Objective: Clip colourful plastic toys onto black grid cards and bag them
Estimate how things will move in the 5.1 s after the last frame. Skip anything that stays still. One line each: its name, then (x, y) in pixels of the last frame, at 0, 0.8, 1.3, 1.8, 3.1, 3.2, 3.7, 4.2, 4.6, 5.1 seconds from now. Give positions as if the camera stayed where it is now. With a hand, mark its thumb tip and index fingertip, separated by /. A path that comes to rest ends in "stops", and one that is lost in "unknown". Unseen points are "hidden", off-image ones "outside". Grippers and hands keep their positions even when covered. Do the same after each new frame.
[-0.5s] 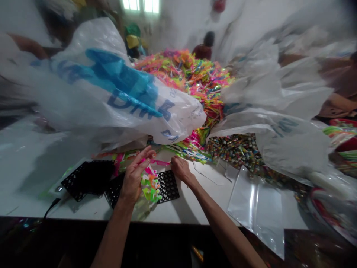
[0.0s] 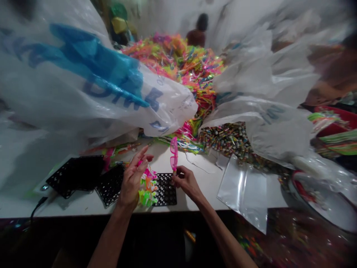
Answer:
black grid card with colourful toys: (158, 189) (154, 190) (146, 190) (142, 193) (162, 191) (161, 191) (157, 189) (157, 181) (158, 190) (155, 188)
orange toy glasses: hidden (141, 154) (158, 151) (148, 174) (150, 177) (150, 175) (148, 176) hidden hidden hidden
green toy glasses: hidden hidden hidden hidden (179, 156) (180, 157) (173, 160) (151, 176) hidden hidden
left hand: (148, 160)/(145, 149) (138, 167)/(143, 160) (131, 165)/(137, 162) (133, 165)/(137, 158) (155, 179)/(158, 160) (154, 178)/(157, 159) (152, 177)/(156, 158) (154, 178)/(156, 158) (151, 175)/(156, 161) (150, 175)/(156, 161)
right hand: (172, 178)/(173, 175) (159, 157)/(152, 154) (162, 168)/(162, 170) (153, 182)/(151, 183) (190, 162)/(189, 163) (188, 166)/(187, 167) (165, 178)/(165, 180) (158, 184)/(157, 167) (186, 174)/(183, 173) (159, 185)/(160, 187)

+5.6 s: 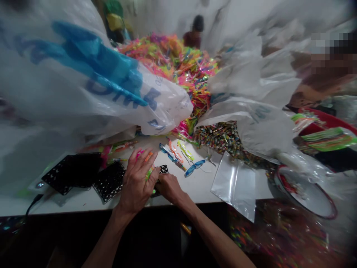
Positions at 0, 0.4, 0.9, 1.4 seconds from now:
blue toy glasses: (169, 155) (169, 157) (176, 175) hidden
right hand: (158, 183)/(158, 183) (181, 166)/(180, 167) (161, 185)/(160, 185) (169, 171)/(166, 166)

